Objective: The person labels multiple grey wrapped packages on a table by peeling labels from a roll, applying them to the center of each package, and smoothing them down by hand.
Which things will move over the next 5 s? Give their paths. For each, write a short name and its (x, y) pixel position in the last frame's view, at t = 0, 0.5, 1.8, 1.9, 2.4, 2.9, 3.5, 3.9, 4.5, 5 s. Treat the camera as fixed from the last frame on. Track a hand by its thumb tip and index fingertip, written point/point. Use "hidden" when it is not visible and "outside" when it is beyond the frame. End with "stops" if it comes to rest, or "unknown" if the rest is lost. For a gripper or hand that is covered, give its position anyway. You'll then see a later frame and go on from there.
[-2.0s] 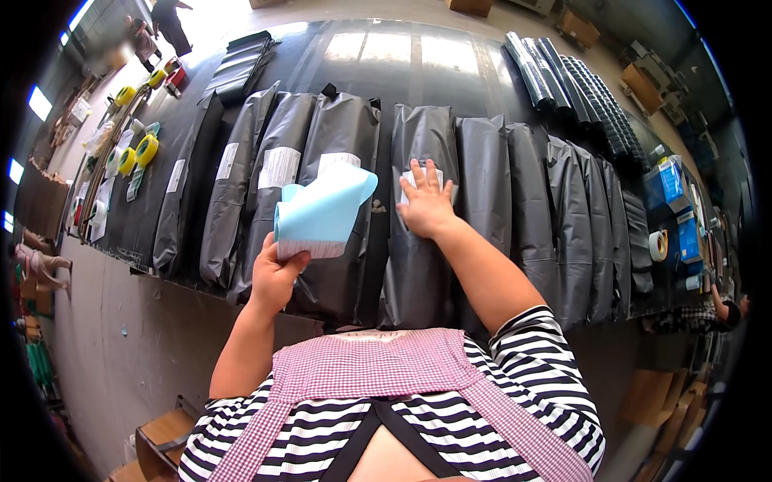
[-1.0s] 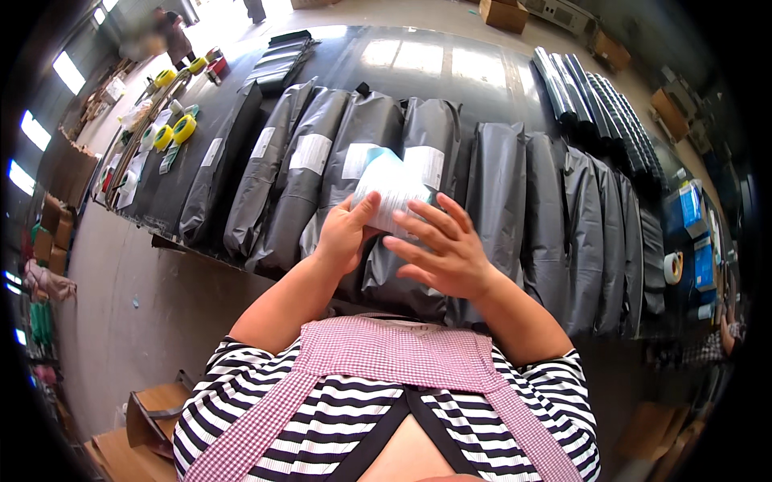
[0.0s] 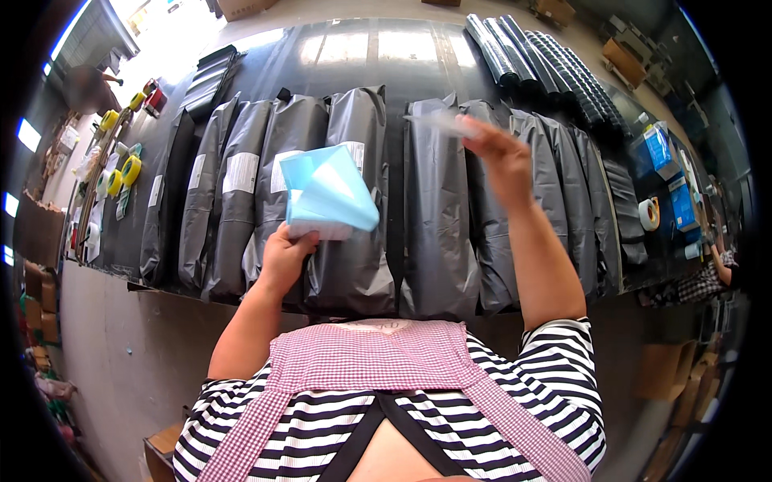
roll of white labels on blue backing: (321, 212) (308, 212) (358, 200) (367, 208) (398, 206) (458, 226) (452, 240) (412, 240) (405, 242) (412, 236)
grey wrapped package: (491, 211) (491, 211) (491, 211) (491, 211) (491, 211) (491, 211) (491, 211) (491, 211) (491, 211) (477, 202)
white printed label: (439, 122) (433, 186) (401, 163) stops
white printed label: hidden hidden (359, 200) (368, 208) (398, 202) (455, 220) (480, 174) (507, 171) (489, 185) (479, 177)
left hand: (317, 234)/(318, 229) (305, 231)/(306, 225) (339, 214)/(358, 210) (355, 234)/(366, 224) (398, 241)/(402, 229) (457, 256)/(457, 242) (450, 261)/(446, 250) (411, 256)/(408, 253) (404, 257)/(402, 256) (407, 247)/(403, 244)
right hand: (473, 140)/(464, 132) (438, 215)/(435, 202) (374, 228)/(362, 207) (375, 231)/(380, 195) (409, 240)/(410, 208) (475, 252)/(470, 221) (501, 155)/(493, 165) (513, 190)/(513, 175) (509, 217)/(501, 205) (462, 212)/(465, 170)

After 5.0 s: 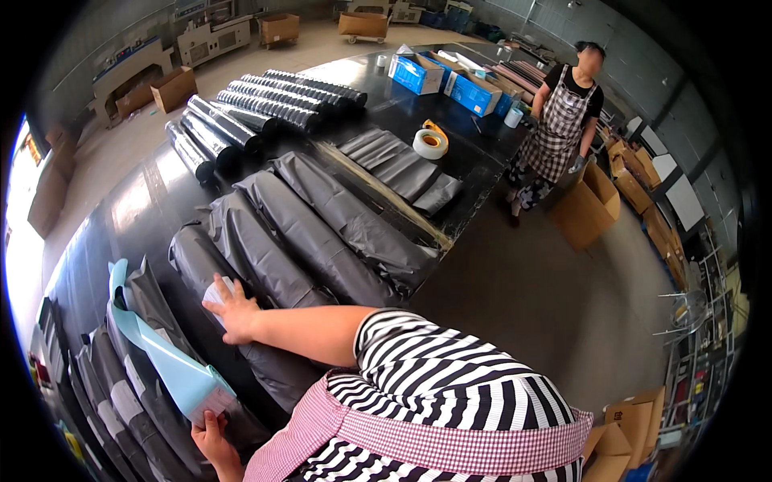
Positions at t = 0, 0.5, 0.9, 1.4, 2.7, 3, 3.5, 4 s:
roll of white labels on blue backing: (205, 396) (187, 404) (208, 397) (204, 431) (232, 389) (257, 264) (277, 292) (297, 338)
grey wrapped package: (235, 319) (201, 343) (214, 341) stops
white printed label: (221, 298) (186, 329) (196, 323) stops
white printed label: hidden hidden hidden (204, 429) (262, 226) (264, 195) (270, 208) (258, 255)
left hand: (206, 410)/(207, 405) (187, 414)/(186, 406) (196, 410)/(197, 394) (234, 436)/(224, 426) (238, 406)/(233, 391) (255, 288)/(253, 280) (253, 320)/(260, 291) (286, 362)/(289, 332)
right hand: (229, 341)/(206, 304) (202, 359)/(184, 320) (238, 419)/(218, 431) (231, 434)/(198, 426) (285, 224)/(270, 215) (283, 201)/(273, 200) (286, 219)/(276, 205) (276, 264)/(257, 254)

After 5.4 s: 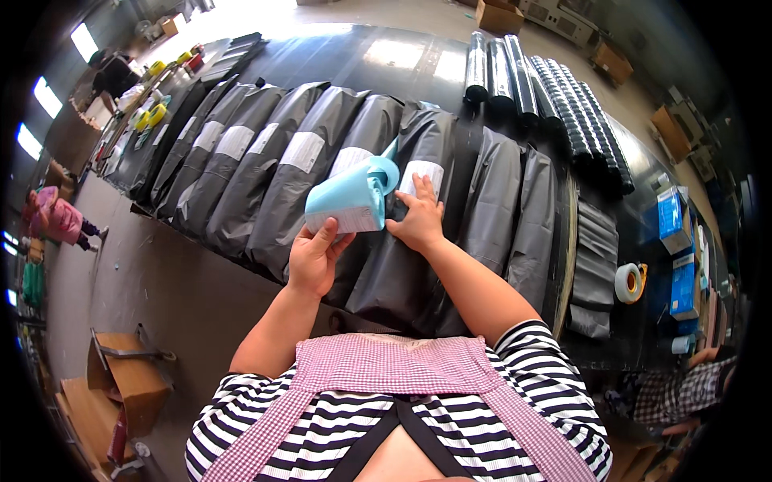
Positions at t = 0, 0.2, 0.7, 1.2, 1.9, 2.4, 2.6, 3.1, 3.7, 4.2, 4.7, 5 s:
roll of white labels on blue backing: (346, 206) (334, 181) (336, 179) (331, 198) (404, 225) (377, 205) (373, 209) (378, 210) (388, 201) (457, 214) (479, 226) (481, 227)
grey wrapped package: (486, 223) (486, 223) (486, 223) (486, 223) (486, 223) (486, 223) (486, 223) (486, 223) (458, 221) (467, 219) stops
white printed label: hidden hidden (335, 178) (331, 198) (450, 197) (503, 203) (501, 205) (499, 210) (458, 182) (476, 184) stops
white printed label: hidden hidden hidden hidden hidden hidden hidden hidden hidden (454, 212) (477, 226) (478, 227)
left hand: (327, 218)/(334, 209) (318, 197)/(323, 184) (300, 191)/(330, 183) (324, 235)/(328, 220) (384, 240)/(387, 228) (365, 214)/(365, 212) (361, 220)/(360, 215) (363, 222)/(363, 217) (375, 205)/(378, 199) (436, 230)/(444, 221) (460, 255)/(468, 241) (465, 256)/(474, 243)
right hand: (389, 222)/(398, 196) (383, 209)/(393, 183) (358, 208)/(344, 173) (335, 242)/(336, 192) (476, 190)/(461, 196) (504, 226)/(503, 208) (499, 229)/(499, 211) (491, 219)/(491, 199) (442, 201)/(462, 166) (460, 241)/(465, 215) (486, 252)/(490, 227) (483, 257)/(492, 233)

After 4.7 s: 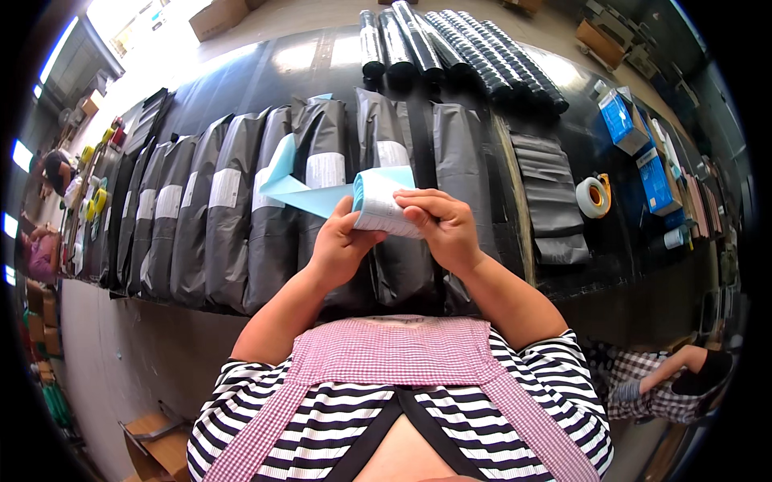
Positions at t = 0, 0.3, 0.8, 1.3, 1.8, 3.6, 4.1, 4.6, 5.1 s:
roll of white labels on blue backing: (387, 202) (391, 202) (403, 201) (395, 218) (373, 221) (372, 267) (333, 302) (307, 281) (330, 239)
strip of blue backing paper: hidden hidden hidden hidden hidden (324, 195) (314, 223) (355, 262) (505, 291)
white printed label: (388, 202) (393, 202) (409, 197) (455, 144) (478, 169) (434, 165) stops
left hand: (381, 236)/(385, 220) (386, 235)/(391, 220) (395, 231)/(398, 217) (383, 243)/(384, 232) (368, 247)/(368, 241) (359, 263)/(359, 265) (329, 286)/(324, 299) (297, 264)/(295, 281) (305, 216)/(321, 213)
right hand: (399, 225)/(397, 200) (401, 231)/(400, 204) (423, 218)/(415, 192) (478, 137)/(467, 149) (481, 193)/(476, 176) (381, 230)/(360, 205) (329, 277)/(335, 280) (402, 309)/(402, 296) (494, 400)/(499, 398)

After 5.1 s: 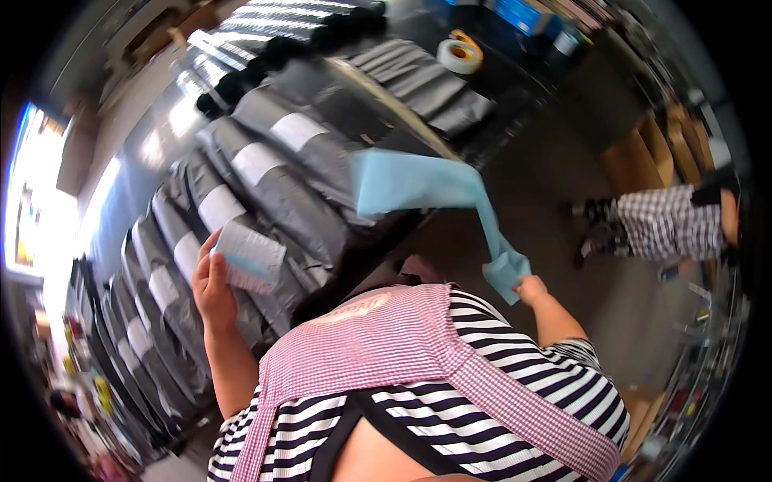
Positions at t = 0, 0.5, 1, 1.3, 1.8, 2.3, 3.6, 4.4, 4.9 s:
roll of white labels on blue backing: (249, 258) (295, 205) (450, 143) (482, 135) (502, 80) hidden hidden hidden hidden
strip of blue backing paper: (446, 187) (442, 226) hidden hidden hidden hidden hidden hidden hidden
left hand: (214, 256)/(228, 243) (259, 194)/(264, 182) (454, 167)/(442, 160) (484, 162)/(482, 125) (397, 265)/(383, 236) (339, 380)/(324, 363) outside (167, 469)/(161, 462) (141, 457)/(129, 451)
right hand: (514, 281)/(517, 276) (436, 210)/(431, 206) (469, 201)/(476, 166) (482, 143)/(487, 120) (491, 91)/(510, 82) (376, 96)/(406, 61) (150, 440)/(140, 433) (147, 411)/(126, 388) (152, 393)/(130, 375)

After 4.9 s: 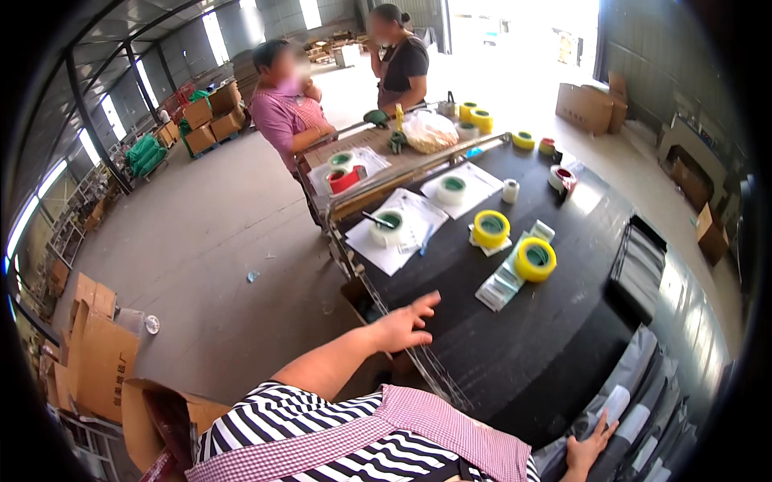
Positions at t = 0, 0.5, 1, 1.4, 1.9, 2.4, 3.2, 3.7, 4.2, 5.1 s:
left hand: (428, 335)/(431, 293) (324, 67)/(299, 59) (367, 252)/(368, 227) (381, 278)/(380, 250) (381, 278)/(380, 251) (386, 242)/(393, 212) (399, 299)/(419, 287) (401, 300)/(413, 288) (400, 302)/(412, 289) (401, 303)/(411, 294)
right hand: (575, 444)/(609, 413) (480, 383)/(515, 348) (465, 357)/(480, 340) (480, 360)/(487, 347) (476, 364)/(489, 351) (480, 365)/(493, 353) (482, 368)/(493, 356) (475, 367)/(487, 353) (472, 360)/(482, 345) (470, 369)/(488, 356)

